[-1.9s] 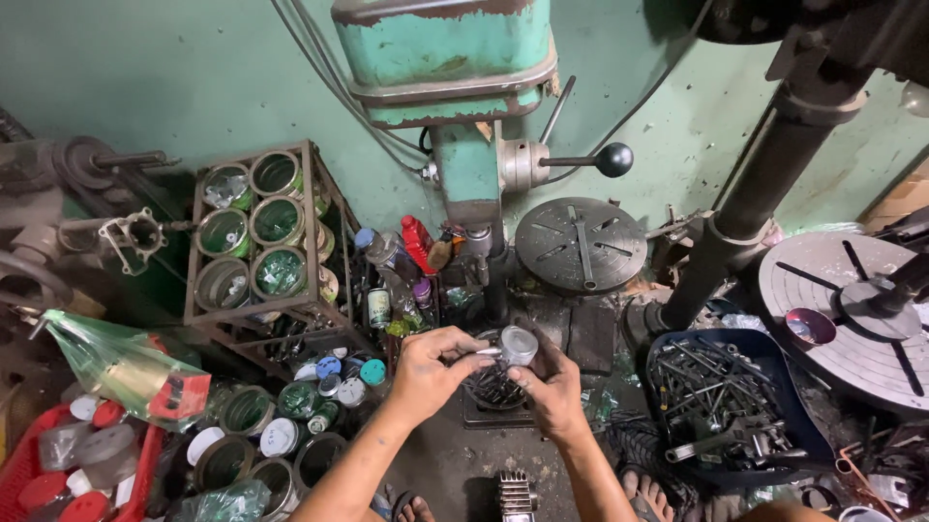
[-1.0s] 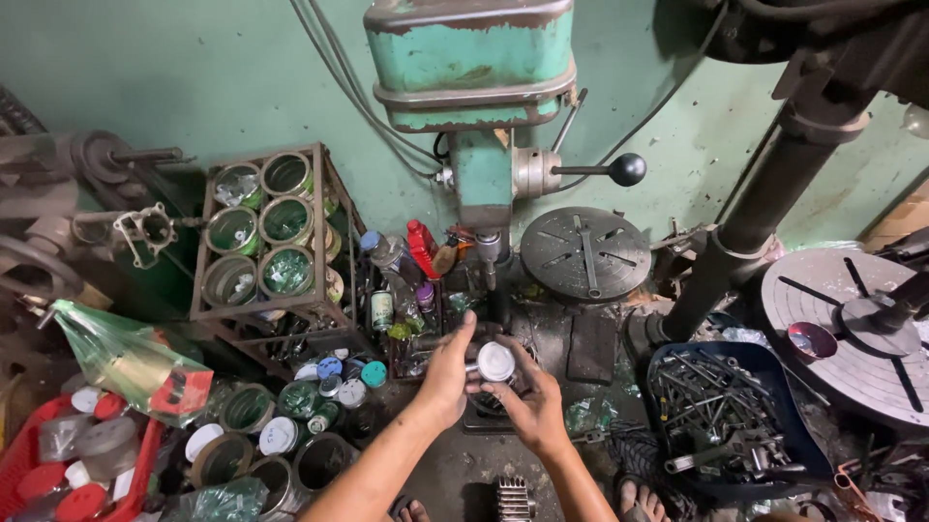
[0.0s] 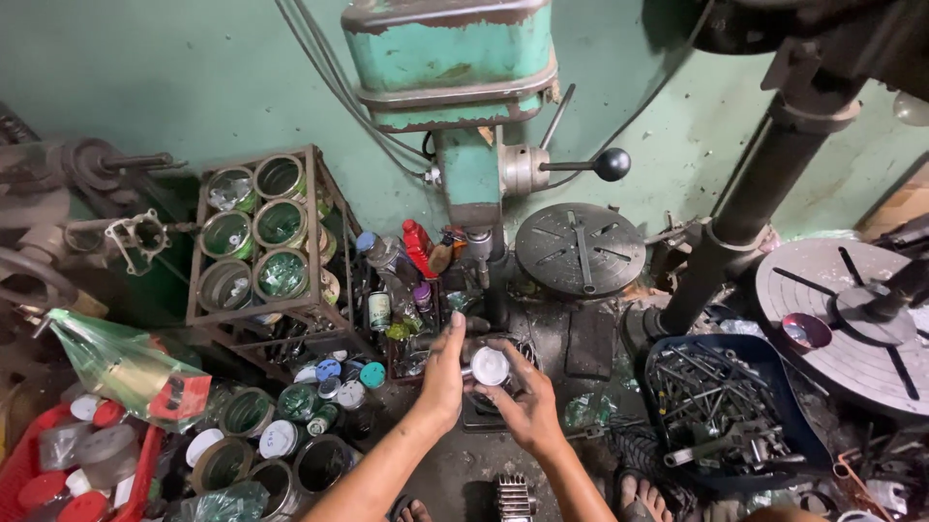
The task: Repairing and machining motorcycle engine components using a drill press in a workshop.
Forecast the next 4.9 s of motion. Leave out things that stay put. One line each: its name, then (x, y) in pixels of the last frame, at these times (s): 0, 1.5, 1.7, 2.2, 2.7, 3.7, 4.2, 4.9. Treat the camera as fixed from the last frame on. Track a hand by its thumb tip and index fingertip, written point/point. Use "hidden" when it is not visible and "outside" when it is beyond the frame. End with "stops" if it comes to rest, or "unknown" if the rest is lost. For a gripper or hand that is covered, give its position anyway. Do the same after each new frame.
small silver piston: (489, 365) (474, 354) (466, 352) (463, 349) (463, 351) (462, 365) (480, 352) (614, 273)
steel piston pin: (466, 371) (497, 366) (485, 374) (482, 371) (478, 370) (463, 387) (547, 337) (625, 290)
left hand: (452, 321)/(479, 333) (468, 318)/(477, 345) (455, 318)/(464, 353) (452, 327)/(459, 350) (451, 326)/(458, 348) (456, 324)/(469, 359) (470, 325)/(474, 345) (495, 316)/(495, 297)
right hand: (482, 390)/(492, 343) (491, 374)/(493, 357) (480, 383)/(489, 364) (478, 383)/(483, 372) (479, 384)/(485, 376) (444, 414)/(461, 389) (482, 377)/(487, 375) (616, 294)/(631, 294)

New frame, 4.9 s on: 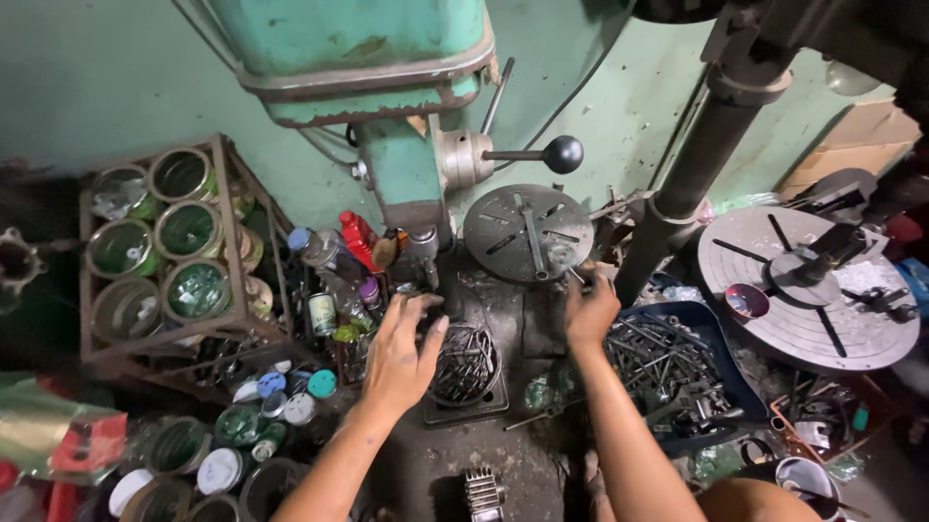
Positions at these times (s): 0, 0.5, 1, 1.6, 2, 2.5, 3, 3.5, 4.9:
steel piston pin: (576, 276) (564, 257) stops
dark checkered rag: (600, 429) (600, 429) (600, 429) (600, 429) (607, 434) (578, 416) (567, 395) (500, 363) (563, 380)
left hand: (443, 321)/(442, 300) (458, 331)/(454, 305) (460, 341)/(454, 310) (465, 341)/(464, 311) (486, 371)/(489, 336) (538, 401)/(523, 382) (530, 359)/(524, 381) (471, 326)/(471, 337) (576, 387)/(585, 384)
right hand: (566, 277)/(581, 276) (559, 262)/(576, 251) (560, 267)/(574, 259) (598, 361)/(609, 365) (602, 452)/(601, 455) (626, 384)/(624, 406) (582, 379)/(517, 366) (617, 393)/(540, 367) (579, 388)/(573, 388)

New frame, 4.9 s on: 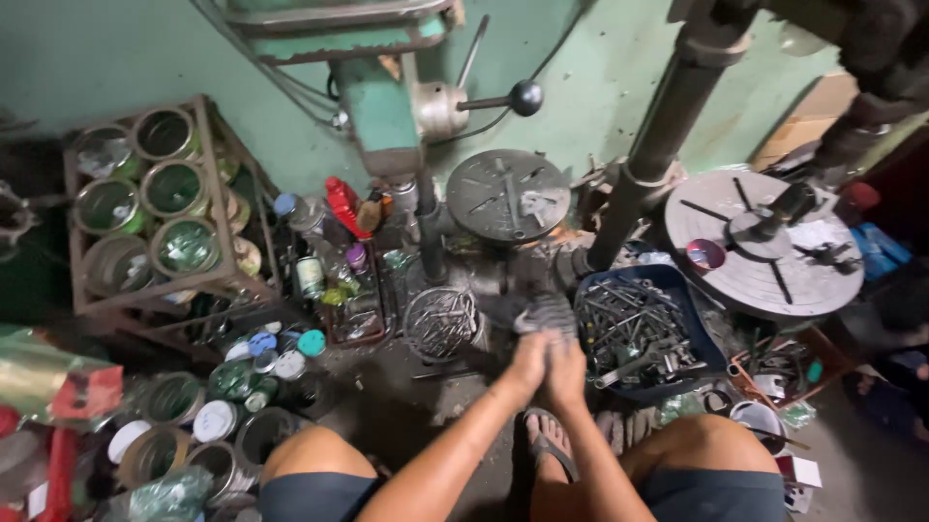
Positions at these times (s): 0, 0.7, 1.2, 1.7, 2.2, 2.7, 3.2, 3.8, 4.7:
dark checkered rag: (534, 312) (551, 359) (517, 355) hidden hidden hidden hidden hidden hidden
T-handled chuck key: hidden hidden hidden hidden (455, 295) (428, 238) (431, 242) (441, 241) hidden
left hand: (552, 336)/(561, 335) (435, 325)/(434, 312) (418, 310)/(414, 296) (418, 302)/(408, 298) (393, 227)/(377, 206) (446, 236)/(402, 186) (408, 206)/(415, 193) (409, 215)/(424, 212) (393, 212)/(399, 203)
right hand: (554, 336)/(550, 338) (559, 358)/(570, 359) (522, 351)/(525, 340) (473, 336)/(477, 329) (455, 295)/(449, 300) (444, 231)/(442, 238) (435, 233)/(431, 243) (511, 194)/(477, 205) (478, 166)/(449, 189)

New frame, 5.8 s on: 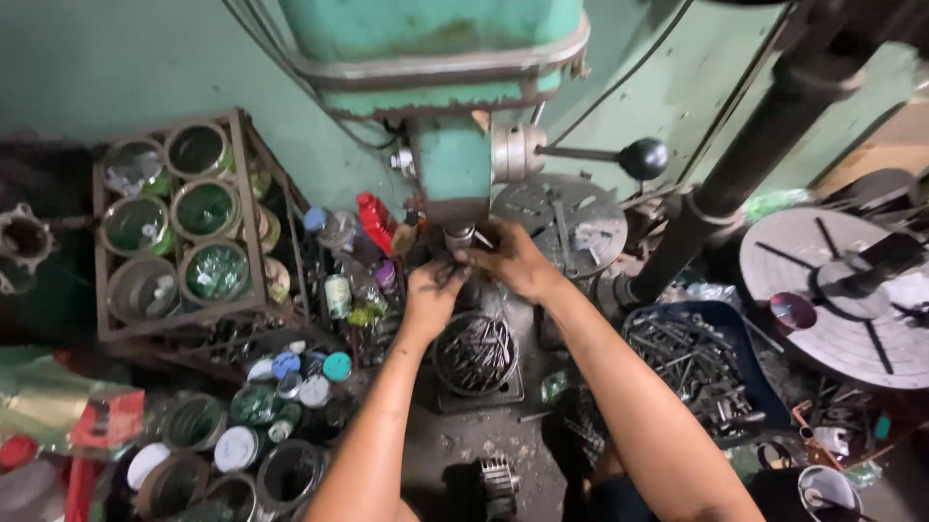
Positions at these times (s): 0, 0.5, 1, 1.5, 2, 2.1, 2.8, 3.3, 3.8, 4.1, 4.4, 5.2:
T-handled chuck key: (480, 239) (477, 243) (473, 247) (533, 268) (577, 307) (575, 310) (559, 318) (549, 321) hidden hidden hidden hidden
short metal cutting bit: (454, 273) (444, 281) (450, 303) (435, 396) (435, 384) (435, 385) hidden hidden hidden hidden hidden hidden
left hand: (469, 271)/(473, 264) (468, 273)/(471, 269) (466, 304)/(465, 299) (438, 398)/(429, 392) (437, 391)/(429, 400) (439, 391)/(432, 396) (434, 390)/(436, 398) (441, 394)/(438, 396) (443, 362)/(432, 366) (444, 375)/(435, 372) (442, 367)/(433, 364) (448, 362)/(440, 361)
right hand: (455, 262)/(456, 231) (423, 255)/(466, 202) (453, 255)/(469, 222) (515, 278)/(522, 254) (571, 321)/(563, 295) (568, 323)/(562, 299) (558, 327)/(551, 307) (555, 333)/(548, 313) (550, 338)/(558, 330) (547, 339)/(556, 328) (539, 332)/(553, 327) (534, 334)/(544, 327)

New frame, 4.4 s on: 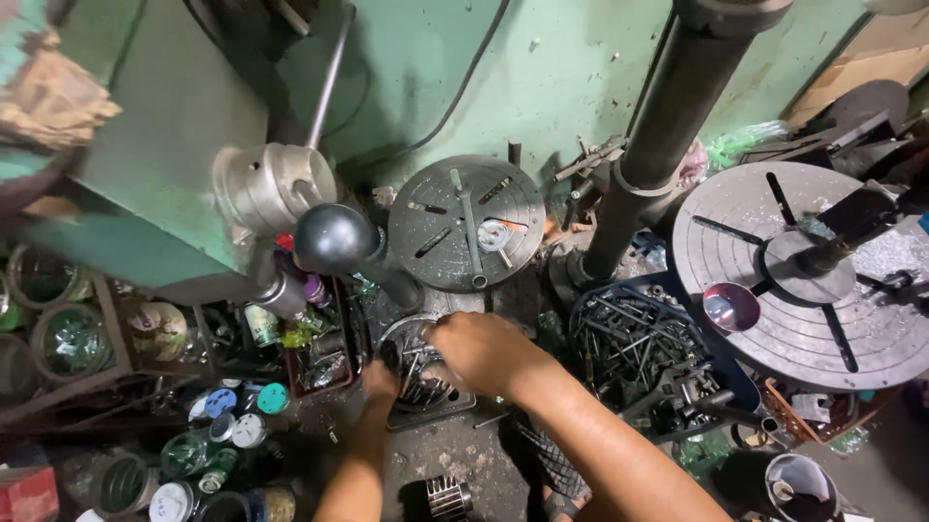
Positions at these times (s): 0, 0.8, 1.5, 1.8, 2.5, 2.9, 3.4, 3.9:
T-handled chuck key: hidden hidden (368, 314) (360, 329) (345, 308) (343, 291) stops
dark drill bit: (389, 352) (380, 369) (344, 367) (331, 380) (314, 306) hidden hidden hidden
left hand: (396, 372)/(387, 369) (396, 369)/(389, 368) (372, 377)/(361, 360) (364, 374)/(355, 369) (287, 278)/(274, 248) (281, 276)/(221, 248) (293, 272)/(232, 247) (292, 277)/(228, 249)
right hand: (425, 367)/(448, 353) (427, 365)/(443, 352) (366, 339)/(377, 324) (361, 350)/(358, 332) (319, 328)/(332, 316) (295, 316)/(315, 304) (302, 314)/(319, 303) (311, 307)/(322, 295)

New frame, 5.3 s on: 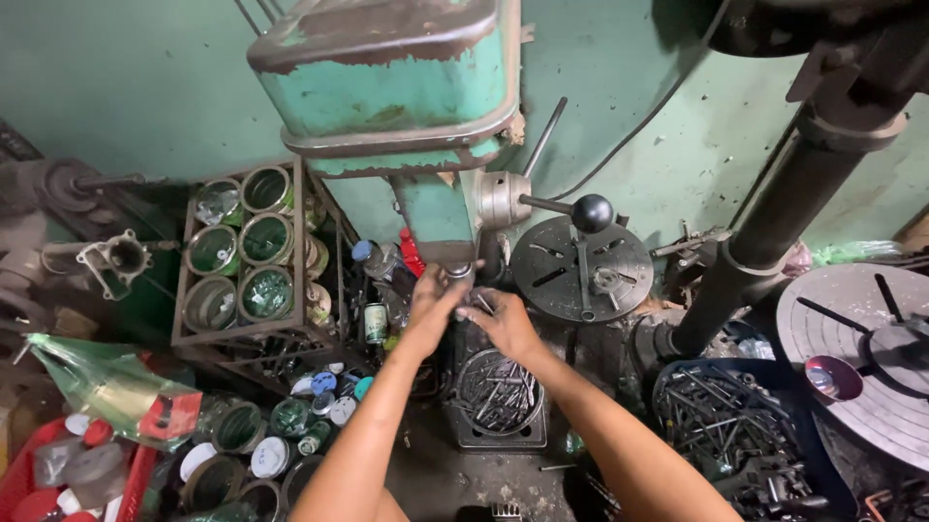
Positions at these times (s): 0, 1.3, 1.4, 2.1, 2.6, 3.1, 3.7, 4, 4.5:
T-handled chuck key: (483, 303) (473, 315) (467, 321) (465, 323) hidden hidden hidden hidden hidden
left hand: (478, 282)/(457, 269) (464, 324)/(464, 317) (463, 327)/(465, 320) (470, 325)/(478, 330) (458, 304)/(468, 323) (456, 309)/(468, 332) (460, 303)/(477, 333) (459, 307)/(476, 328) (460, 301)/(475, 322)
right hand: (463, 314)/(468, 310) (513, 306)/(494, 320) (501, 294)/(488, 321) (479, 272)/(485, 252) (498, 262)/(483, 250) (492, 264)/(480, 257) (483, 265)/(460, 272) (497, 275)/(499, 271) (501, 270)/(508, 266)

